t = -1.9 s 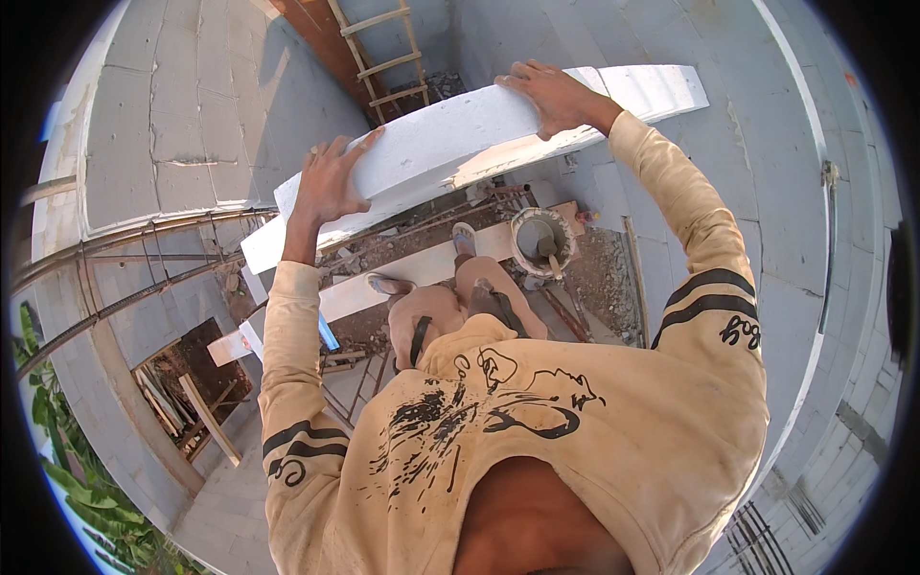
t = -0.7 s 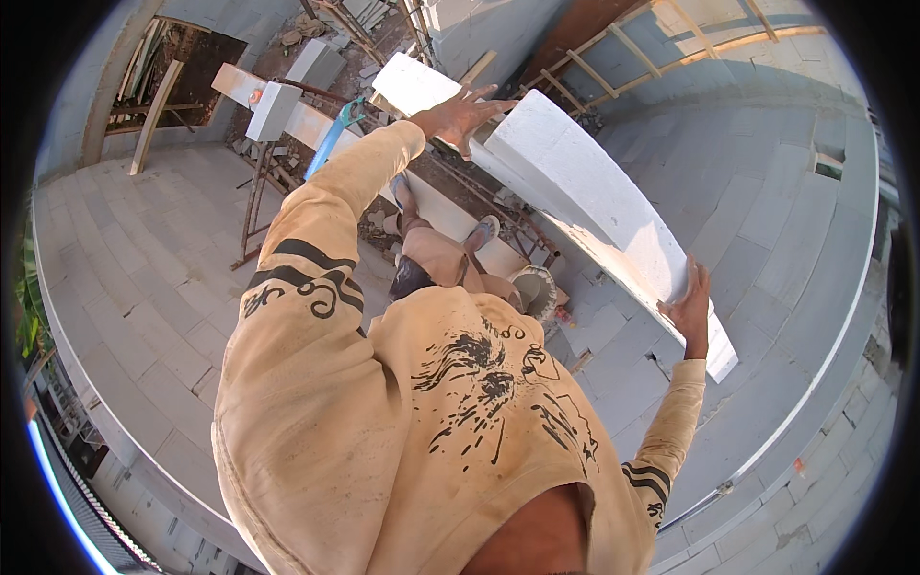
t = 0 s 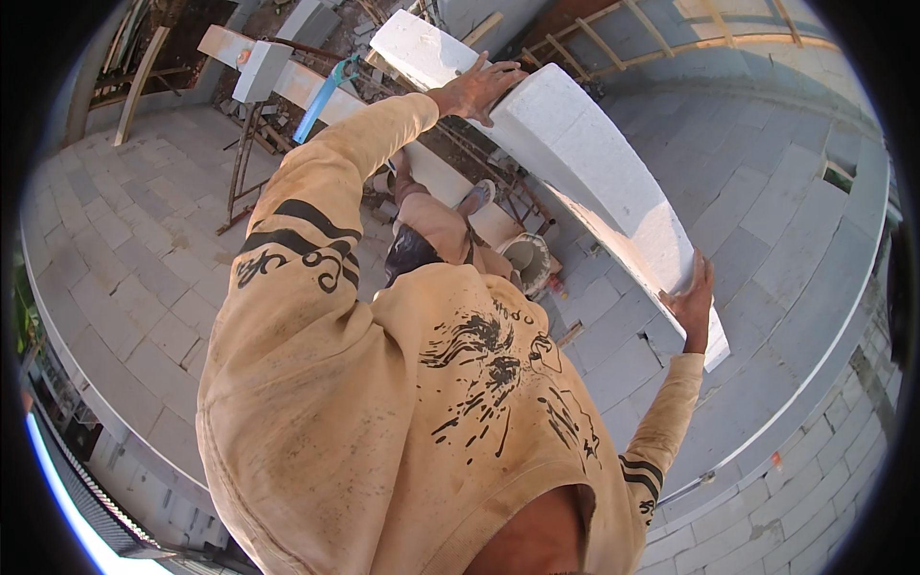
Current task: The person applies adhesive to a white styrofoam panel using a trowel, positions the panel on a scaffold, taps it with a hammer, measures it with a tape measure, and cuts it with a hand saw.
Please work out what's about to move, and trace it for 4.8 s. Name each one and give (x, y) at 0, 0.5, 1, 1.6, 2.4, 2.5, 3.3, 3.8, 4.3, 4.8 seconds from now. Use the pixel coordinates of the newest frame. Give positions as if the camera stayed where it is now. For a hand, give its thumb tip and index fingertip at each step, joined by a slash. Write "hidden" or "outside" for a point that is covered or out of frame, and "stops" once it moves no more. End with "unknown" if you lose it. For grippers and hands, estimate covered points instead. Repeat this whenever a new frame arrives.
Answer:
large white block: (609, 175) (604, 174) (608, 189) (604, 190) (605, 189) (607, 187) (586, 190) (609, 192) stops
left hand: (487, 126)/(524, 75) (487, 125)/(525, 75) (471, 117)/(495, 67) (482, 95)/(488, 62) (484, 122)/(501, 66) (485, 126)/(504, 69) (438, 81)/(484, 50) (645, 217)/(669, 196) (641, 218)/(662, 193) (638, 224)/(662, 196)
right hand: (665, 294)/(697, 249) (665, 303)/(698, 255) (677, 337)/(714, 294) (680, 325)/(713, 291) (681, 325)/(711, 295) (687, 318)/(722, 292) (693, 268)/(700, 263) (693, 258)/(705, 249) (694, 475)/(694, 489) (676, 490)/(675, 495)

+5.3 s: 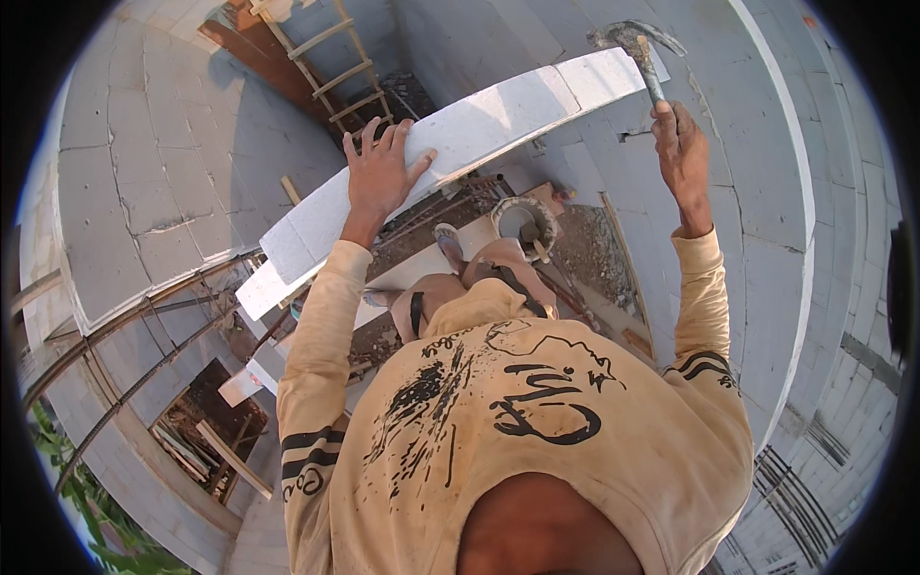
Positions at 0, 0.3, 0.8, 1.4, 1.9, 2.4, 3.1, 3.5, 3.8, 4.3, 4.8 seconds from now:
claw hammer: (648, 75) (592, 100) (603, 99) (581, 111) (486, 121) (399, 175) (523, 123) (539, 155) (504, 150) (505, 153) (555, 125)
left hand: (431, 153)/(405, 121) (431, 153)/(405, 121) (430, 154)/(404, 120) (391, 145)/(356, 120) (297, 239)/(289, 236) (296, 238)/(289, 233) (370, 146)/(343, 127) (375, 160)/(335, 137) (380, 162)/(338, 137) (375, 164)/(338, 138) (374, 146)/(341, 130)
right hand: (663, 109)/(661, 118) (608, 129)/(614, 135) (612, 131)/(618, 138) (609, 131)/(617, 131) (548, 131)/(556, 138) (451, 175)/(466, 168) (563, 159)/(570, 176) (570, 197)/(571, 188) (549, 191)/(550, 180) (538, 187)/(547, 178) (565, 160)/(571, 168)

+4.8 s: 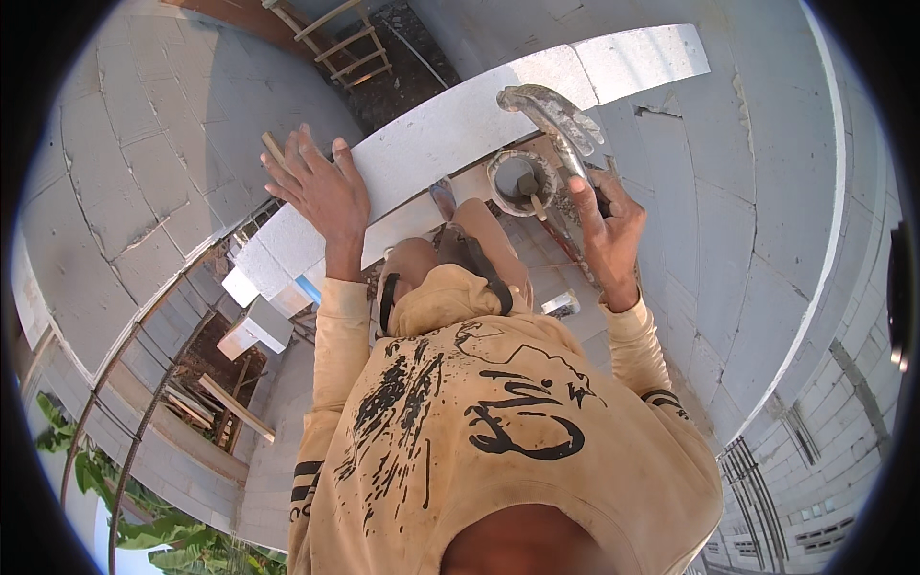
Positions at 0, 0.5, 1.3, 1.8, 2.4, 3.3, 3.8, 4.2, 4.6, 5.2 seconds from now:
claw hammer: (566, 141) (631, 111) (594, 113) (617, 117) (607, 74) (579, 105) (548, 148) (513, 97) (526, 72) (529, 45)
left hand: (344, 140)/(305, 124) (452, 99)/(422, 71) (453, 102)/(425, 78) (449, 99)/(417, 69) (279, 264)/(247, 267) (370, 211)/(321, 191) (405, 317)/(403, 316) (402, 281)/(402, 281) (413, 311)/(413, 313) (401, 294)/(401, 291)
right hand: (572, 180)/(579, 180) (627, 153)/(630, 154) (601, 153)/(607, 154) (611, 162)/(599, 174) (624, 112)/(629, 106) (588, 149)/(596, 123) (557, 195)/(555, 171) (534, 141)/(537, 121) (557, 104)/(558, 79) (562, 58)/(554, 37)

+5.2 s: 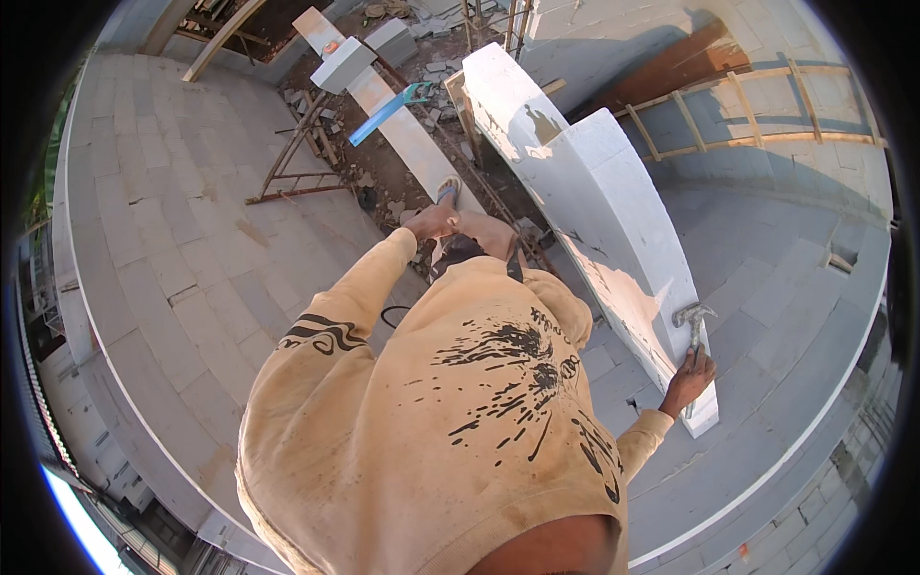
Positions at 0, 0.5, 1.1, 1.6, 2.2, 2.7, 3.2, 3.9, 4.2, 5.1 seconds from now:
claw hammer: (696, 331) (695, 331) (694, 329) (694, 329) (691, 323) (686, 327) (653, 375) (618, 434) (673, 423) (709, 386)
metal nail: hidden hidden hidden hidden hidden hidden (614, 211) (707, 360) (704, 358) (701, 353)
left hand: (452, 232)/(451, 231) (446, 255)/(446, 253) (496, 251)/(497, 248) (510, 255)/(510, 249) (492, 244)/(508, 230) (479, 252)/(488, 233) (605, 175)/(598, 173) (701, 360)/(700, 356) (696, 358)/(694, 352) (693, 361)/(690, 353)
right hand: (691, 352)/(702, 345) (692, 355)/(706, 352) (688, 347)/(702, 345) (686, 348)/(702, 344) (684, 344)/(700, 342) (680, 344)/(693, 343) (635, 385)/(636, 390) (601, 430)/(595, 423) (649, 435)/(653, 436) (688, 416)/(712, 407)

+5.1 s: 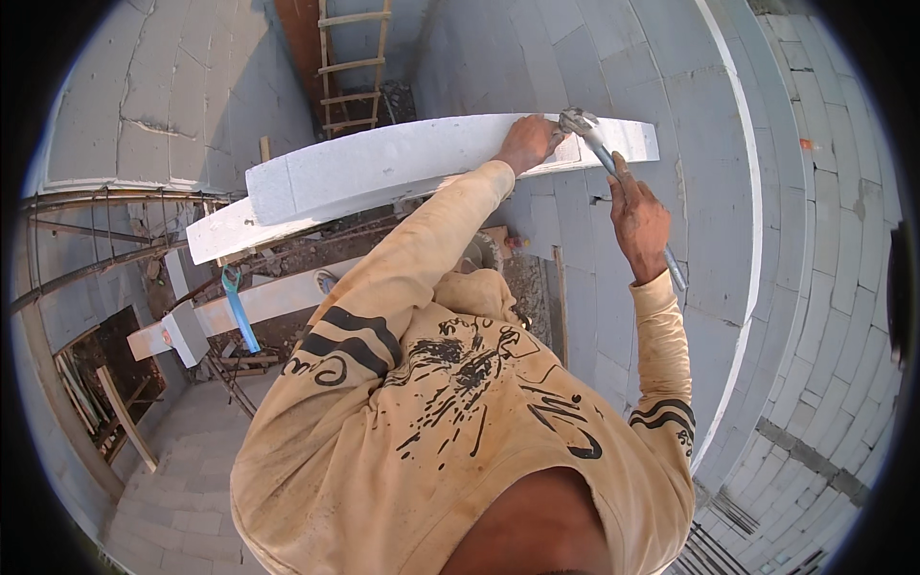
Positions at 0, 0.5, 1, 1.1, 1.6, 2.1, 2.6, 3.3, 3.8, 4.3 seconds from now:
claw hammer: (595, 144) (614, 140) (594, 170) (604, 165) (607, 164) (600, 159) (601, 136) (665, 131) (633, 145) (595, 143)
left hand: (569, 139)/(562, 136) (566, 155)/(558, 116) (518, 172)/(520, 116) (517, 171)/(520, 115) (516, 168)/(521, 115) (520, 170)/(524, 116) stops
right hand: (618, 183)/(621, 152) (627, 182)/(633, 159) (603, 209)/(612, 195) (603, 206)/(614, 192) (603, 204)/(616, 192) (608, 195)/(618, 181) (632, 178)/(635, 149) (653, 183)/(668, 155) (637, 188)/(638, 159) (626, 184)/(624, 155)

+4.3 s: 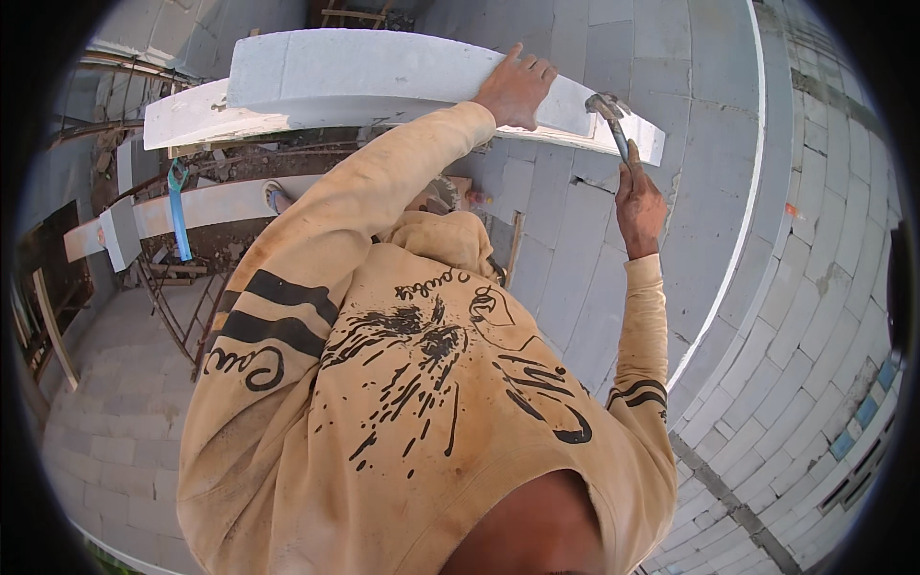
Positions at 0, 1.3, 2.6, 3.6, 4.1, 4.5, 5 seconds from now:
claw hammer: (615, 125) (632, 125) (615, 120) (579, 96) (594, 105) stops
left hand: (532, 124)/(556, 74) (527, 121)/(550, 70) (526, 133)/(546, 74) (284, 267)/(287, 271) (252, 239)/(255, 238) (261, 268)/(267, 273) (168, 254)/(175, 252)
right hand: (632, 173)/(640, 147) (633, 177)/(652, 153) (622, 152)/(623, 144) (580, 73)/(581, 73) (459, 101)/(478, 110) (361, 108)/(379, 106) (185, 149)/(191, 136)

